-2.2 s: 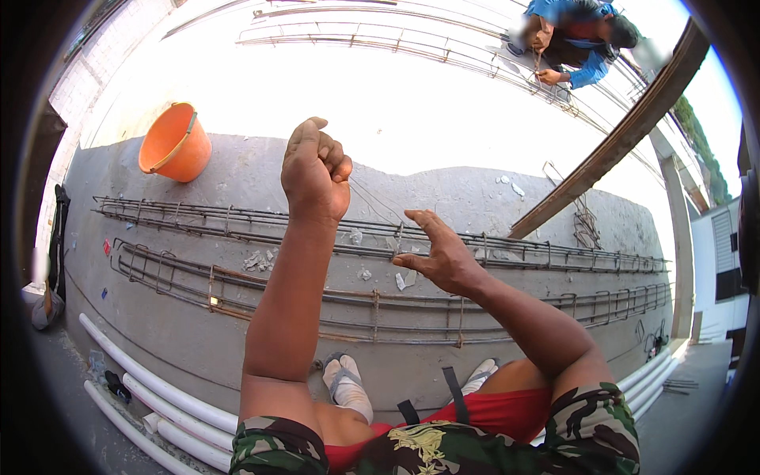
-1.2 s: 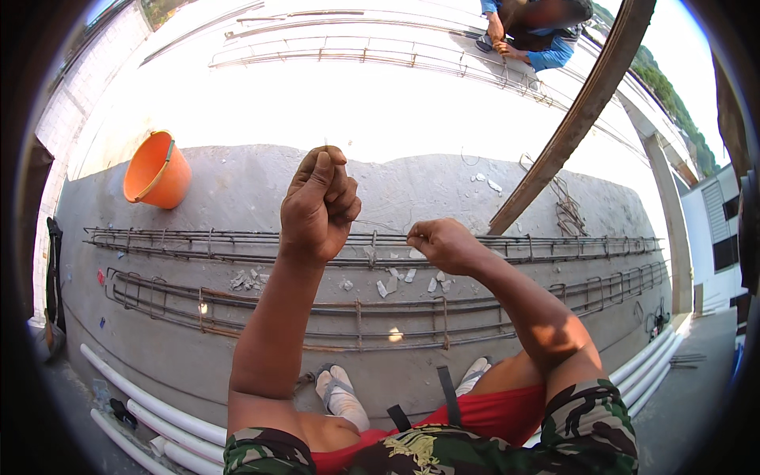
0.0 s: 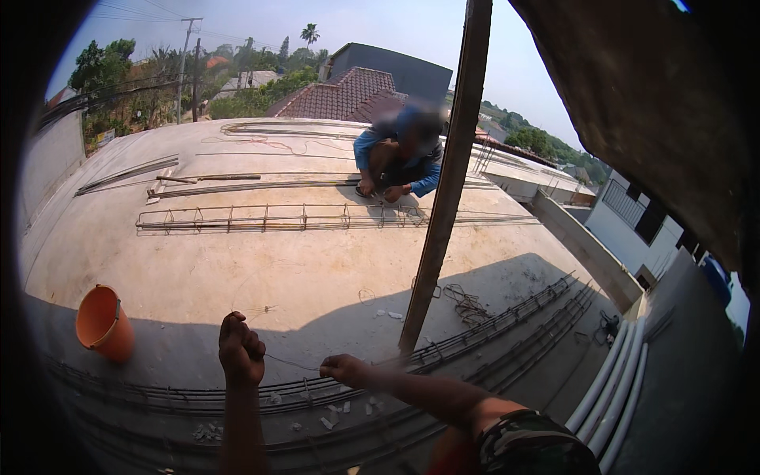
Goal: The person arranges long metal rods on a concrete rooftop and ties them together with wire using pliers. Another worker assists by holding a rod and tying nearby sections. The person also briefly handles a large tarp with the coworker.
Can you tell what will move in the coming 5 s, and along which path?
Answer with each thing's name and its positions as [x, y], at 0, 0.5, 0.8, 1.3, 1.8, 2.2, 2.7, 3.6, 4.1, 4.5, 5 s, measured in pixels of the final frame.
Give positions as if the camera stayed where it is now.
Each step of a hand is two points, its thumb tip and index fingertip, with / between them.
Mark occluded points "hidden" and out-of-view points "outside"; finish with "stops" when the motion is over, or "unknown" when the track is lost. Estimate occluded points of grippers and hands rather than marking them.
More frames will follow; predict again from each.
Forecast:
thin tie wire: [291, 363] [287, 378] [307, 358] [314, 379] [306, 382] [312, 387] [310, 368] [292, 382] [294, 394] [287, 406] [312, 389]
left hand: [227, 319]/[233, 318] [221, 348]/[211, 333] [288, 373]/[288, 375] [292, 369]/[292, 370] [274, 377]/[273, 377] [283, 387]/[281, 391] [286, 372]/[284, 376] [258, 389]/[257, 391] [264, 398]/[262, 399] [242, 439]/[235, 432] outside
right hand: [322, 368]/[323, 372] [315, 374]/[318, 372] [325, 361]/[329, 361] [339, 384]/[339, 385] [344, 378]/[342, 380] [338, 373]/[343, 373] [335, 363]/[337, 363] [336, 375]/[330, 372] [337, 366]/[329, 358] [308, 398]/[307, 397] [325, 381]/[330, 383]

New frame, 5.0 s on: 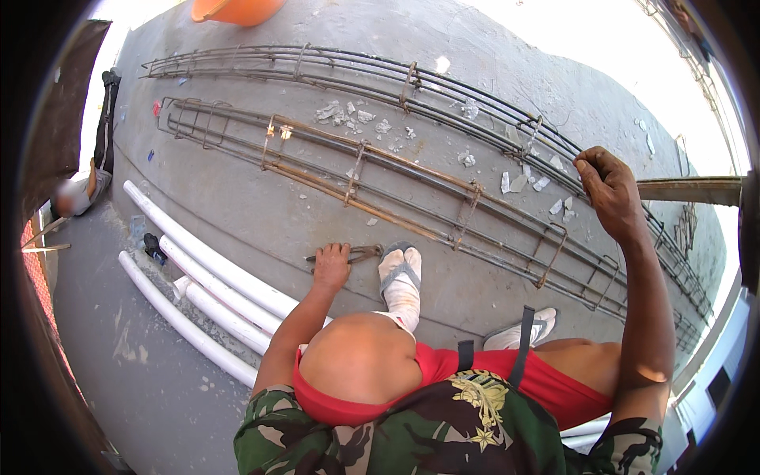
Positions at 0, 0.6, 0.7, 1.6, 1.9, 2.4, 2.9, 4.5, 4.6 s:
thin tie wire: [552, 152] [515, 241] [513, 276] hidden hidden [92, 232] [95, 211] hidden hidden
metal pincer pliers: [353, 253] [359, 245] [340, 263] [231, 411] [126, 320] [88, 227] [161, 349] [211, 187] [211, 187]
left hand: [348, 268]/[346, 250] [365, 263]/[359, 264] [347, 285]/[341, 288] [239, 415]/[242, 418] [136, 321]/[140, 320] [94, 231]/[102, 228] [97, 196]/[107, 198] [195, 136]/[199, 131] [195, 136]/[199, 131]
right hand: [585, 163]/[581, 166] [535, 245]/[531, 243] [531, 287]/[527, 281] [536, 472]/outside [295, 298]/[321, 307] [72, 261]/[93, 232] [146, 354]/[165, 369] [202, 206]/[220, 205] [200, 205]/[218, 207]

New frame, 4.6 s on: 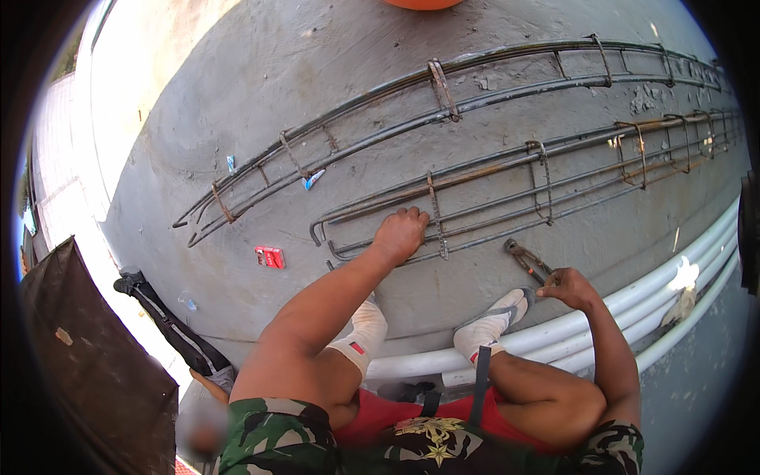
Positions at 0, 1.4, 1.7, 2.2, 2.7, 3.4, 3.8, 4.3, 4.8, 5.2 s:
metal pincer pliers: [532, 264] [516, 256] [512, 253] [533, 270] stops
left hand: [420, 233]/[419, 222] [446, 222]/[448, 211] [451, 214]/[447, 203] [444, 207]/[434, 209] [442, 215]/[435, 191] [445, 203]/[447, 189] [446, 204]/[446, 195] [448, 202]/[446, 197] [447, 195]/[447, 192] [454, 219]/[453, 209]
right hand: [540, 293]/[550, 275] [514, 254]/[511, 249] [510, 256]/[506, 248] [487, 243]/[487, 241] [453, 217]/[446, 213] [452, 210]/[448, 207] [448, 209]/[447, 214] [449, 210]/[447, 213] [450, 207]/[449, 215] [455, 219]/[450, 218]

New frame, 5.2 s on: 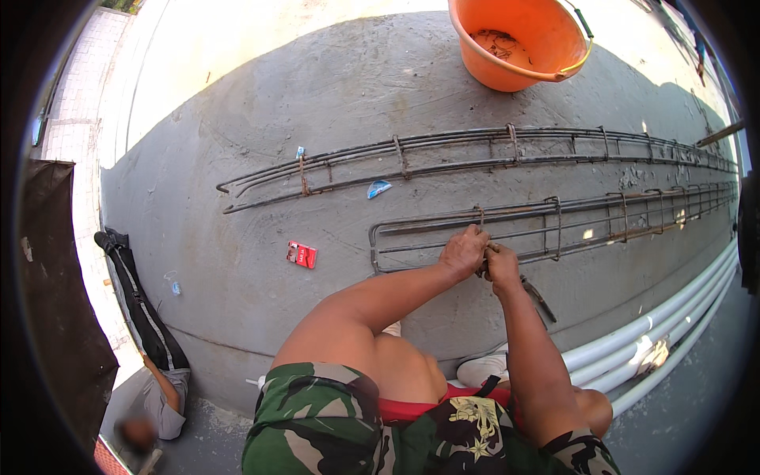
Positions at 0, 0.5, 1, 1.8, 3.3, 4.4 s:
thin tie wire: [488, 246] [490, 247] [480, 241] [478, 246] [471, 242] [470, 238]
left hand: [485, 248]/[484, 242] [484, 244]/[489, 243] [480, 239]/[482, 239] [474, 249]/[481, 248] [468, 239]/[464, 230] [466, 248]/[479, 233]

